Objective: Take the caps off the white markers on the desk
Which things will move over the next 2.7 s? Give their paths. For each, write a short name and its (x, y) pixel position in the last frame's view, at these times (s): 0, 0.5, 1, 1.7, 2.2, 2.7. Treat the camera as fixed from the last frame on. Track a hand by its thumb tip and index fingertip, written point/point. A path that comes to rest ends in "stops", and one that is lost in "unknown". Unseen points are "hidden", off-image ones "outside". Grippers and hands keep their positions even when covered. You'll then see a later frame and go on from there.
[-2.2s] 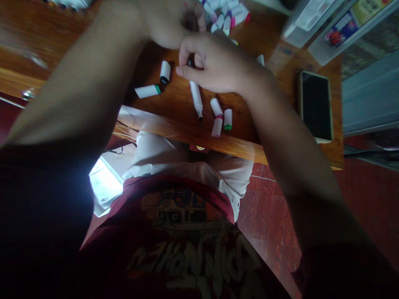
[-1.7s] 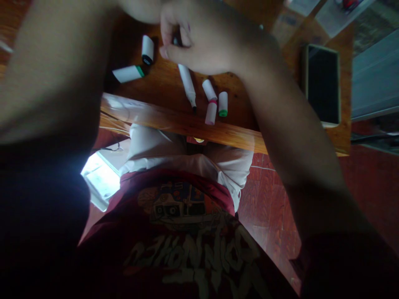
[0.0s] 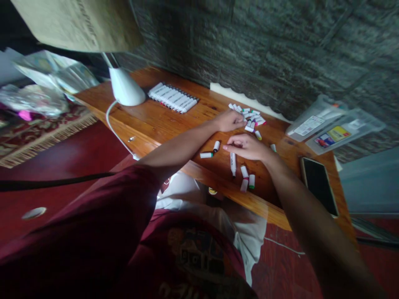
uncapped white marker: (233, 163) (233, 157) (229, 154) stops
right hand: (223, 148)/(228, 151) (223, 144)/(227, 146) (224, 140)/(225, 143) (224, 140)/(226, 143) (230, 139)/(231, 141) (226, 140)/(226, 139)

